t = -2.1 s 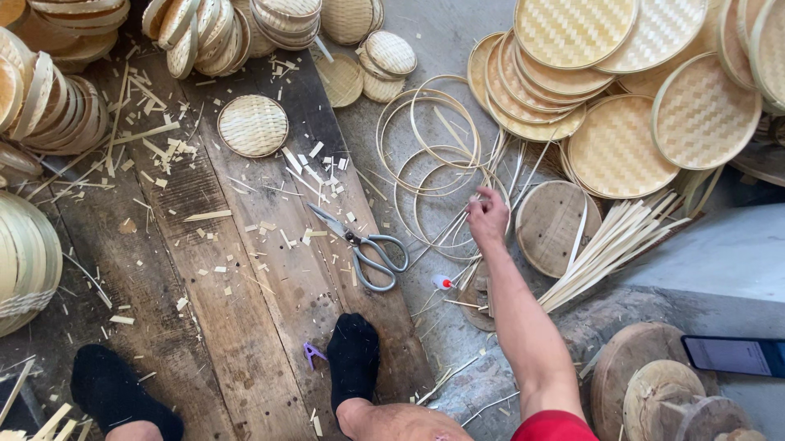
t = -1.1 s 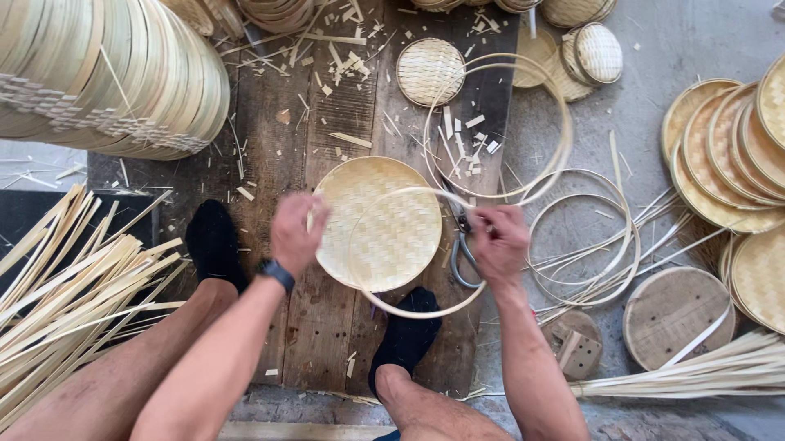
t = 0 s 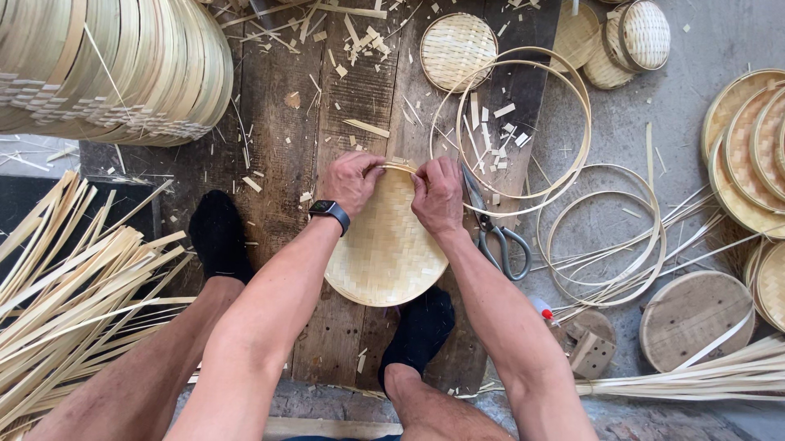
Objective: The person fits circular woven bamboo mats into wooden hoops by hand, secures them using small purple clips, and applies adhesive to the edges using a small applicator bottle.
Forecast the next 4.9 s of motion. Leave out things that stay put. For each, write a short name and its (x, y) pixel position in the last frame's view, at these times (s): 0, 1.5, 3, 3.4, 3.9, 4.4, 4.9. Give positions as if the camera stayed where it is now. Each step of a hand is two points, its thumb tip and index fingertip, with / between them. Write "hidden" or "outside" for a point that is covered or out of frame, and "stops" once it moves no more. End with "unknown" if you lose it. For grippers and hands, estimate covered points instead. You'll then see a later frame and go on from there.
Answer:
round woven bamboo mat: (385, 235) (360, 220) (351, 215) (353, 210) (353, 207) (364, 209) (367, 210)
thin bamboo hoop: (385, 235) (356, 219) (345, 216) (345, 213) (342, 211) (353, 212) (358, 212)
small purple clip: hidden (416, 182) (360, 148) (360, 148) (346, 143) (319, 157) (313, 169)
left hand: (382, 169)/(382, 161) (334, 157)/(344, 158) (325, 285)/(310, 278) (329, 281)/(313, 271) (332, 287)/(322, 275) (379, 365)/(386, 356) (367, 308)/(370, 295)
right hand: (416, 176)/(422, 173) (413, 189)/(413, 174) (371, 286)/(372, 282) (369, 281)/(371, 275) (365, 285)/(355, 277) (410, 275)/(397, 267) (423, 267)/(414, 264)

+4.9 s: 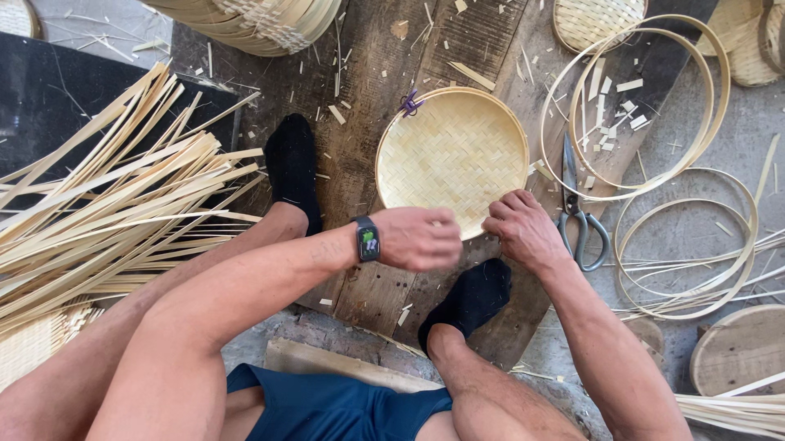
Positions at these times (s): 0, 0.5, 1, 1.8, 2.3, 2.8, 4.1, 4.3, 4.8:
small purple clip: (410, 105) (399, 103) (401, 104) (390, 122) (385, 125) (388, 123) (378, 135) (371, 134) (371, 134)
left hand: (444, 263)/(450, 252) (419, 234)/(410, 225) (423, 227)/(413, 223) (416, 237)/(404, 229) (424, 233)/(411, 220) (427, 230)/(415, 220) (430, 237)/(422, 234) (425, 237)/(417, 234) (412, 238)/(422, 213)
right hand: (501, 235)/(492, 230) (465, 240)/(465, 230) (461, 235)/(465, 230) (471, 246)/(470, 236) (415, 100)/(442, 87) (404, 113)/(427, 98) (511, 173)/(526, 177) (446, 235)/(460, 222) (442, 242)/(458, 229)

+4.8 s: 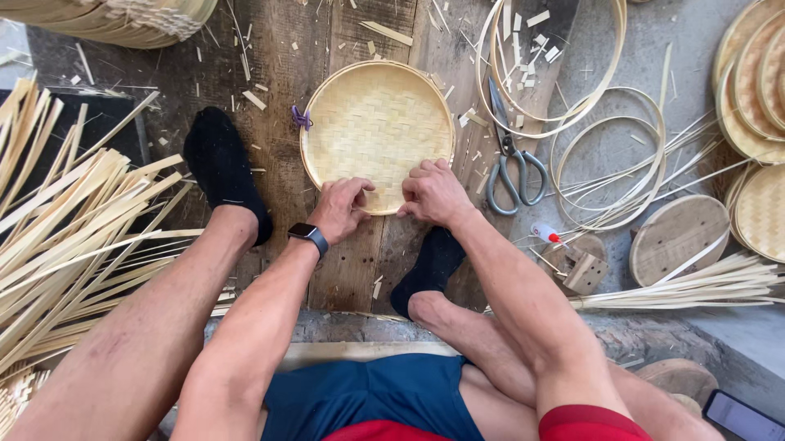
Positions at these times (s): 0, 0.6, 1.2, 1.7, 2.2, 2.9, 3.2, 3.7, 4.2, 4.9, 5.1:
round woven bamboo mat: (378, 137) (378, 141) (374, 139) (376, 135) (376, 134) (384, 125) (461, 221) (450, 189) (388, 130) (399, 120) (396, 122)
thin bamboo hoop: (378, 137) (378, 141) (374, 139) (376, 135) (376, 134) (384, 125) (461, 221) (450, 189) (388, 130) (399, 120) (396, 122)
small purple clip: (300, 118) (300, 118) (300, 118) (300, 118) (300, 118) (298, 98) (311, 112) (342, 144) (313, 90) (365, 33) (365, 37)
left hand: (369, 219)/(373, 191) (357, 219)/(359, 211) (360, 216)/(369, 214) (373, 211)/(372, 210) (371, 213)/(370, 209) (373, 204)/(370, 202) (432, 235)/(436, 213) (444, 240)/(441, 225) (402, 213)/(393, 200) (379, 207)/(384, 194) (404, 203)/(393, 198)
right hand: (399, 216)/(412, 199) (395, 224)/(391, 212) (386, 219)/(388, 214) (389, 216)/(386, 211) (388, 214)/(385, 208) (414, 199)/(418, 197) (470, 249)/(517, 210) (471, 248)/(503, 222) (457, 178)/(462, 177) (452, 210)/(464, 183) (429, 199)/(441, 188)

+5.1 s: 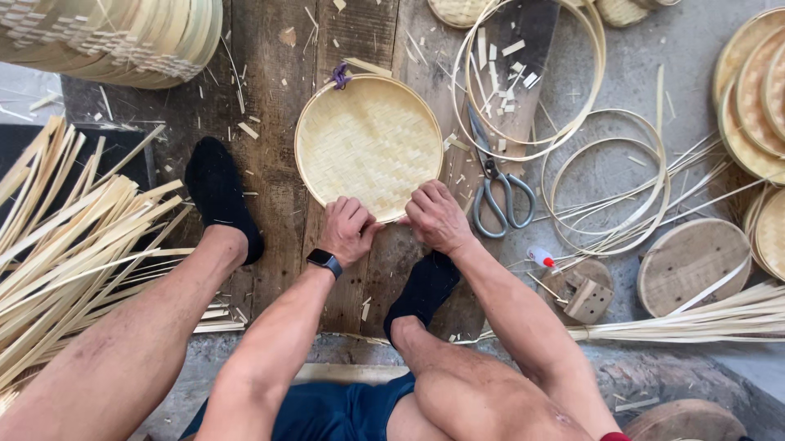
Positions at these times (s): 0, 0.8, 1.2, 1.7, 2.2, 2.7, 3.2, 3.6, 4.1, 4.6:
round woven bamboo mat: (369, 148) (361, 148) (365, 160) (361, 151) (363, 154) (373, 148) (375, 148) (376, 148) (387, 151) (370, 139)
thin bamboo hoop: (369, 148) (361, 148) (365, 160) (361, 151) (363, 154) (373, 148) (375, 148) (376, 148) (387, 151) (370, 139)
small purple clip: (339, 77) (376, 78) (422, 112) (435, 154) (447, 194) (456, 197) (446, 192) (446, 193) (449, 205) (453, 216)
left hand: (381, 222)/(371, 218) (379, 226)/(367, 225) (342, 227)/(346, 218) (356, 236)/(364, 222) (382, 228)/(370, 225) (367, 221)/(367, 217) (392, 221)/(383, 217) (399, 218)/(387, 214) (378, 227)/(370, 221) (380, 213)/(368, 213)
right hand: (400, 217)/(411, 207) (402, 215)/(404, 207) (429, 212)/(434, 204) (429, 209)/(414, 191) (422, 197)/(441, 197) (429, 202)/(443, 199) (424, 199)/(442, 203) (426, 194)/(443, 200) (417, 232)/(436, 211) (394, 209)/(407, 198)

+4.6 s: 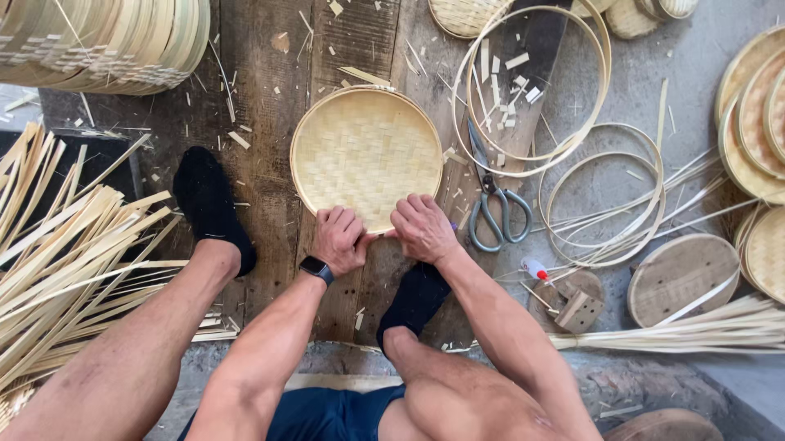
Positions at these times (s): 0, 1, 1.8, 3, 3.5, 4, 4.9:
round woven bamboo mat: (367, 160) (371, 183) outside hidden hidden hidden hidden
thin bamboo hoop: (367, 160) (371, 183) outside hidden hidden hidden hidden
thin bamboo hoop: (527, 92) (527, 92) (527, 92) (540, 113) (618, 125) (619, 143) (587, 141)
round woven bamboo mat: hidden hidden hidden hidden outside outside (377, 191)
left hand: (374, 235)/(362, 235) (304, 198)/(302, 190) (384, 380)/(411, 314) unknown
right hand: (389, 233)/(402, 222) (438, 195)/(446, 202) outside (526, 205)/(528, 201) (548, 234)/(558, 234) (549, 238)/(563, 240) (575, 275)/(583, 265)

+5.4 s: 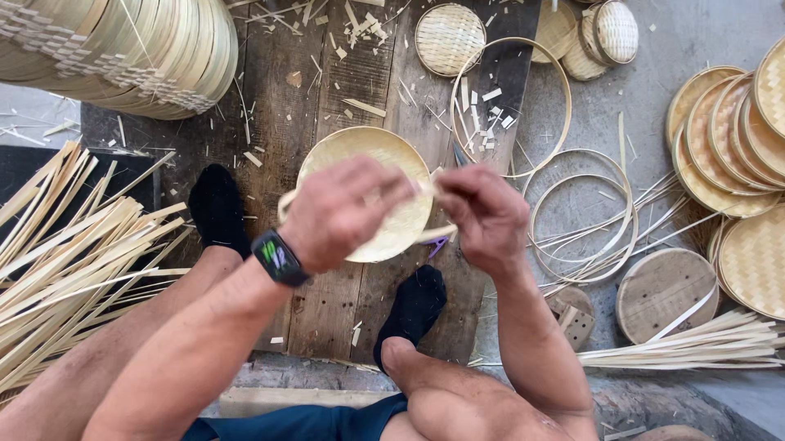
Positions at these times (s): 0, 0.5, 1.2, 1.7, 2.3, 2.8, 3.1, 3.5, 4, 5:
thin bamboo hoop: (370, 211) (342, 173) (347, 148) (337, 140) (349, 150) (341, 158) (340, 167) (328, 160) (331, 140) (314, 129)
small purple clip: (437, 245) (432, 242) (414, 160) (371, 123) (371, 123) (371, 123) (371, 123) (319, 131) (310, 127) (292, 142)
round woven bamboo mat: (365, 194) (362, 188) (368, 191) (363, 188) (363, 185) (361, 183) (363, 187) (359, 183) (360, 170) (355, 172)
left hand: (393, 195)/(407, 188) (330, 139)/(327, 140) (353, 133)/(356, 123) (354, 128)/(351, 102) (337, 250)/(321, 240) (340, 247)/(323, 240) (338, 258)/(326, 242) (333, 253)/(325, 241) (346, 234)/(339, 232) (348, 238)/(331, 232)
right hand: (445, 196)/(443, 181) (441, 246)/(432, 229) (407, 171)/(422, 152) (374, 151)/(391, 114) (383, 253)/(388, 245) (386, 249)/(386, 245) (383, 257)/(383, 237) (397, 243)/(390, 240) (382, 234)/(382, 228) (385, 111)/(401, 115)

